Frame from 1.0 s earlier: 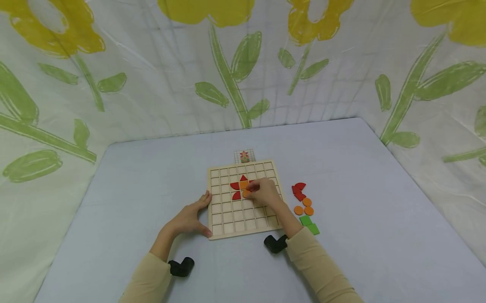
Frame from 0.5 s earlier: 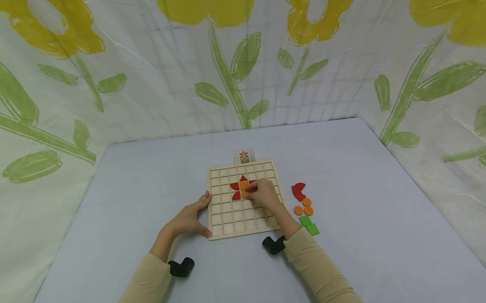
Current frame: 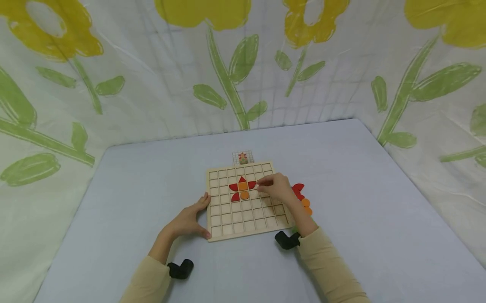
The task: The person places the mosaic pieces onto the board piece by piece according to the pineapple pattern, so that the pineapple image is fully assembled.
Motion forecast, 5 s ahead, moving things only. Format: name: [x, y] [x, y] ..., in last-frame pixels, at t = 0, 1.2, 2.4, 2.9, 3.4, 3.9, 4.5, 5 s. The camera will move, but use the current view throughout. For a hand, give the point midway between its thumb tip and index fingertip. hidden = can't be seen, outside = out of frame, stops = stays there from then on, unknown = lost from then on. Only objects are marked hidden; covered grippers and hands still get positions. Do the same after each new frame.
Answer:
red quarter-circle mosaic piece: [299, 187] [299, 187] [304, 187] [287, 187] [258, 193] [254, 193] stops
right hand: [254, 186] [299, 185] [298, 190] [283, 187] [253, 193] [248, 193] [248, 192] [270, 186]

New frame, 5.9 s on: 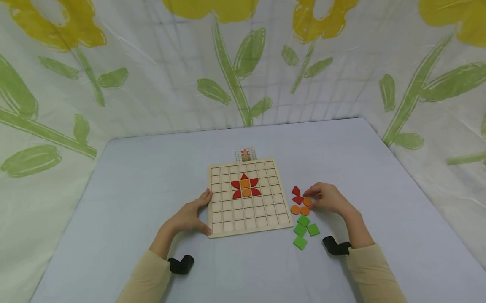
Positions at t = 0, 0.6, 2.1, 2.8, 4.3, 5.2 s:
orange round mosaic piece: [308, 202] [307, 193] [238, 205] stops
right hand: [303, 203] [302, 194] [233, 206] [231, 205] [293, 206] [309, 231]

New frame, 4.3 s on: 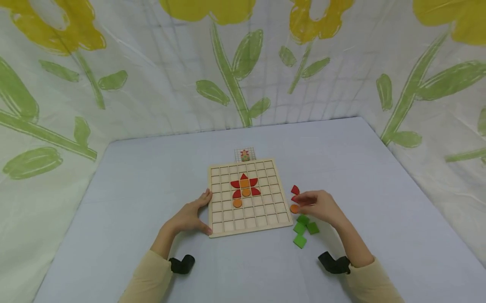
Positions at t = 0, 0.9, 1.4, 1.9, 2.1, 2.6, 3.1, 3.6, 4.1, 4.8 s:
green square mosaic piece: [313, 228] [312, 228] [310, 226] [298, 213] [289, 207] [259, 204] [247, 201] stops
right hand: [292, 206] [308, 230] [306, 230] [294, 215] [285, 209] [254, 206] [243, 203] [242, 203] [248, 198] [302, 195]

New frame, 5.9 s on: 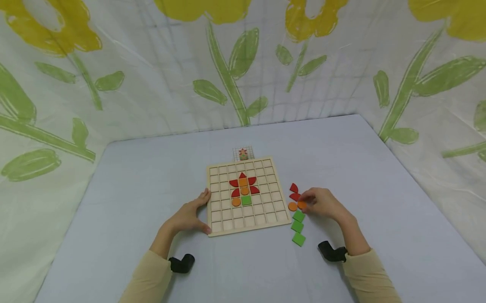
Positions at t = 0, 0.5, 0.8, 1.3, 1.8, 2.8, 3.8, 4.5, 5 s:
orange round mosaic piece: [302, 205] [289, 198] [271, 199] [256, 198] stops
green square mosaic piece: [298, 239] [298, 239] [298, 239] [298, 239] [298, 239] [298, 239] [297, 240] [273, 221] [245, 212]
right hand: [298, 207] [285, 200] [267, 200] [251, 200] [250, 200] [282, 196] [295, 244] [270, 224] [240, 214]

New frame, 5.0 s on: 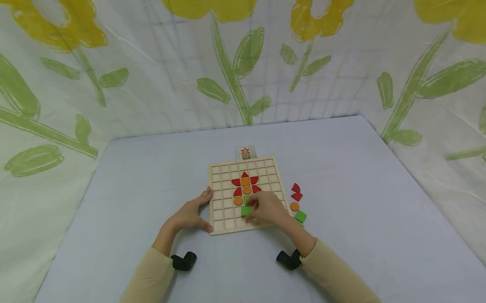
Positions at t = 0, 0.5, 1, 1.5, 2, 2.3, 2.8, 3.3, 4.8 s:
orange round mosaic piece: [295, 206] [295, 206] [295, 206] [295, 206] [295, 206] [295, 207] [295, 206] [280, 200] [250, 209]
right hand: [242, 214] [235, 213] [234, 214] [238, 212] [287, 205] [290, 208] [290, 207] [275, 201] [245, 201]

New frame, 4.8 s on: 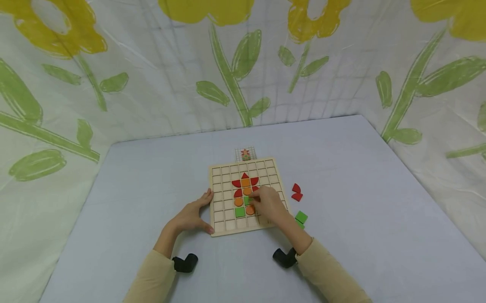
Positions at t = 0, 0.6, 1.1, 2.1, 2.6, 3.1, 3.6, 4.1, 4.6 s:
green square mosaic piece: [301, 217] [301, 217] [301, 217] [302, 217] [301, 216] [296, 208] [281, 205] [268, 206] [261, 208]
right hand: [245, 202] [245, 199] [273, 197] [298, 217] [299, 217] [294, 209] [280, 205] [264, 208] [258, 210]

